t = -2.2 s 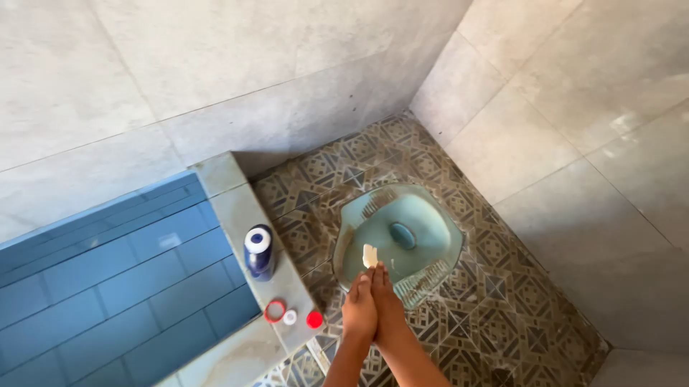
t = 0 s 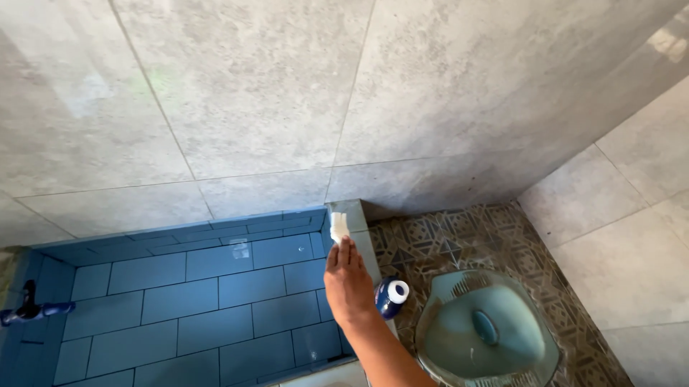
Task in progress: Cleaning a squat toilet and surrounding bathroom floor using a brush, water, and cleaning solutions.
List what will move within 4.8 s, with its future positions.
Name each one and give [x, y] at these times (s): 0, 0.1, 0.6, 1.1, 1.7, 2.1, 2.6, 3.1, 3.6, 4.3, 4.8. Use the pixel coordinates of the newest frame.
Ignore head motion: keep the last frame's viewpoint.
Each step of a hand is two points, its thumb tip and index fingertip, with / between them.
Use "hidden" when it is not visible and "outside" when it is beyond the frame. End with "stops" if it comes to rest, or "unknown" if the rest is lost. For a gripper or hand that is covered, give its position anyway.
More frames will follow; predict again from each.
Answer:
small white scrub brush: [340, 230] [339, 232] [344, 231] [356, 222] [380, 220] [489, 245] outside outside outside outside outside
green plastic water dipper: hidden [139, 363] [240, 315] [270, 287] [303, 300] [356, 231] [533, 334] outside outside outside outside
left hand: [221, 351]/[213, 364] [227, 345]/[222, 356] [253, 352]/[234, 350] [269, 322]/[269, 333] [291, 331]/[284, 336] [339, 282]/[341, 298] [501, 386]/outside outside outside outside outside
right hand: [337, 263]/[339, 243] [338, 269]/[339, 248] [344, 269]/[343, 246] [361, 261]/[357, 235] [385, 252]/[383, 231] [484, 275]/[487, 255] outside outside outside outside outside

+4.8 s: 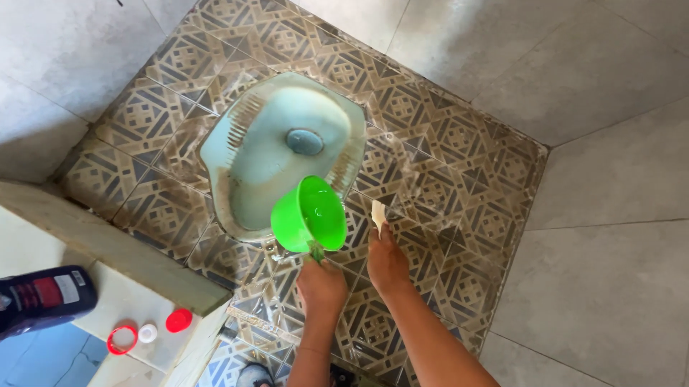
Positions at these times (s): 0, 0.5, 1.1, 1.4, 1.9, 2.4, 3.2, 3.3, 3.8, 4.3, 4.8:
small white scrub brush: [379, 217] [386, 230] [368, 230] [355, 233] [344, 221] [334, 226] [338, 228] [336, 228] [346, 225] [389, 243] [386, 230]
green plastic water dipper: [309, 218] [350, 207] [337, 194] [324, 180] [325, 182] [264, 208] [279, 240] [278, 237] [288, 231] [329, 231] [349, 233]
left hand: [325, 261]/[324, 269] [360, 254]/[355, 259] [347, 255]/[334, 245] [325, 260]/[310, 227] [310, 266]/[300, 223] [283, 270]/[270, 256] [296, 298]/[285, 289] [297, 294]/[287, 286] [305, 288]/[296, 280] [340, 287]/[328, 278] [356, 287]/[345, 279]
right hand: [378, 249]/[379, 228] [389, 261]/[386, 243] [374, 261]/[371, 245] [364, 263]/[359, 249] [351, 248]/[349, 238] [348, 246]/[346, 236] [348, 245]/[348, 243] [354, 242]/[354, 243] [364, 242]/[364, 243] [408, 262]/[406, 266] [402, 252]/[400, 250]

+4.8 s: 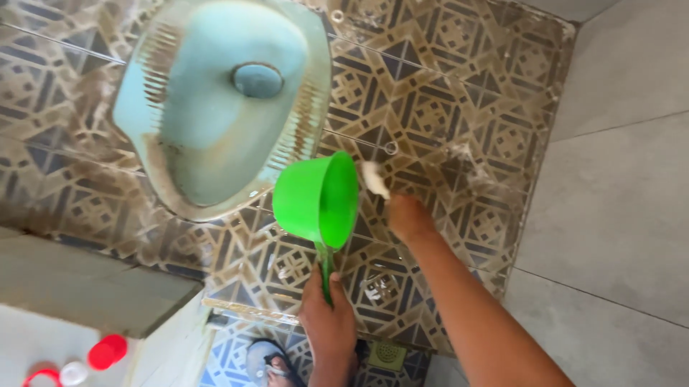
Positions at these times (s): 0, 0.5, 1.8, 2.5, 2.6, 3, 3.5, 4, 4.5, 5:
small white scrub brush: [376, 182] [404, 181] [429, 191] [426, 184] [437, 182] [446, 194] [476, 231] [451, 220] [412, 215] [439, 208]
green plastic water dipper: [317, 203] [323, 205] [371, 193] [368, 194] [375, 194] [381, 197] [383, 202] [379, 198] [349, 193] [343, 192]
left hand: [334, 274]/[321, 262] [337, 277]/[323, 264] [374, 264]/[360, 247] [380, 265]/[365, 250] [380, 267]/[365, 252] [384, 269]/[368, 252] [391, 272]/[376, 257] [389, 269]/[370, 255] [366, 262]/[354, 252] [359, 263]/[344, 249]
right hand: [398, 206]/[396, 203] [414, 205]/[413, 201] [438, 220]/[436, 221] [441, 206]/[442, 207] [449, 207]/[451, 207] [458, 223]/[456, 225] [475, 251]/[474, 249] [449, 244]/[447, 244] [433, 240]/[432, 240] [442, 237]/[442, 239]

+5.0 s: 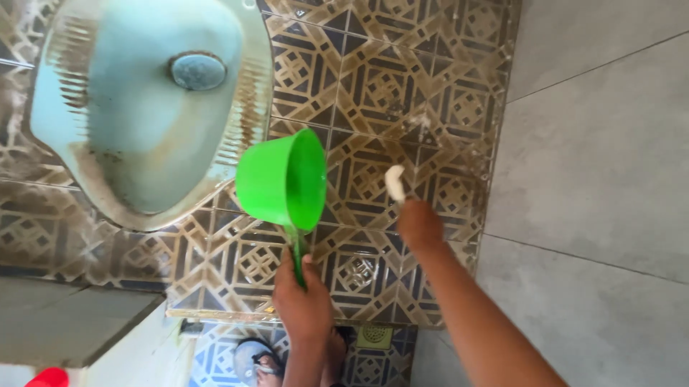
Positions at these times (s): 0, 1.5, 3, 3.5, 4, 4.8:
small white scrub brush: [396, 186] [395, 152] [390, 125] [335, 154] [317, 157] [291, 200]
green plastic water dipper: [282, 184] [284, 180] [265, 191] [280, 190] [250, 165] [179, 257]
left hand: [308, 258]/[292, 245] [308, 254]/[292, 242] [296, 261]/[282, 251] [304, 262]/[290, 251] [287, 241]/[269, 226] [237, 328]/[209, 319]
right hand: [402, 215]/[404, 217] [396, 180]/[397, 185] [404, 143]/[406, 144] [342, 185]/[344, 182] [331, 188]/[331, 171] [323, 220]/[321, 205]

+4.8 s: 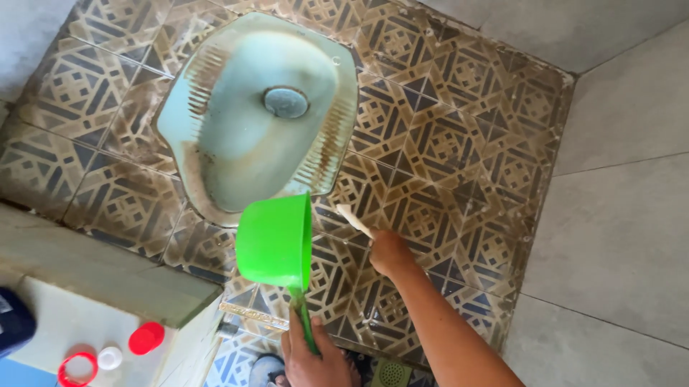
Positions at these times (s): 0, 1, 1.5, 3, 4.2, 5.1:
small white scrub brush: [356, 223] [324, 215] [345, 188] [318, 210] [345, 210] [351, 190]
green plastic water dipper: [277, 246] [264, 256] [270, 259] [256, 274] [286, 253] [285, 254]
left hand: [316, 319]/[291, 307] [309, 329]/[286, 314] [308, 333]/[286, 321] [299, 344]/[278, 331] [324, 326]/[304, 312] [319, 327]/[298, 314]
right hand: [383, 244]/[381, 232] [348, 232]/[351, 230] [354, 223]/[355, 219] [340, 229]/[343, 228] [371, 229]/[370, 228] [366, 217]/[364, 214]

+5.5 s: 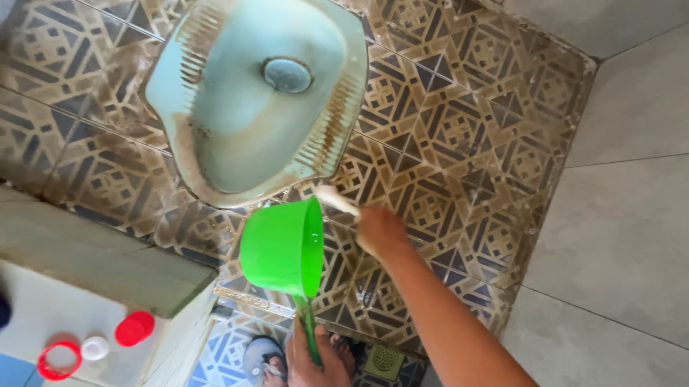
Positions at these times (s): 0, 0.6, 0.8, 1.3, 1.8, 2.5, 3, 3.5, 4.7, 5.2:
small white scrub brush: [339, 202] [381, 199] [407, 194] [400, 183] [379, 175] [310, 192] [315, 195] [321, 160] outside outside
green plastic water dipper: [283, 250] [319, 239] [315, 240] [331, 217] [314, 220] [187, 280] [196, 276] [97, 214] hidden outside
left hand: [321, 327]/[300, 312] [347, 320]/[325, 306] [347, 320]/[325, 306] [360, 296]/[338, 283] [340, 321]/[305, 286] [246, 384]/[207, 356] [252, 380]/[214, 349] [158, 348]/[169, 325] outside outside
right hand: [370, 221]/[367, 217] [398, 229]/[398, 225] [418, 226]/[418, 221] [406, 217]/[410, 214] [374, 206]/[382, 186] [309, 234]/[315, 200] [311, 237]/[318, 205] [316, 214]/[320, 179] outside [44, 72]/[20, 34]

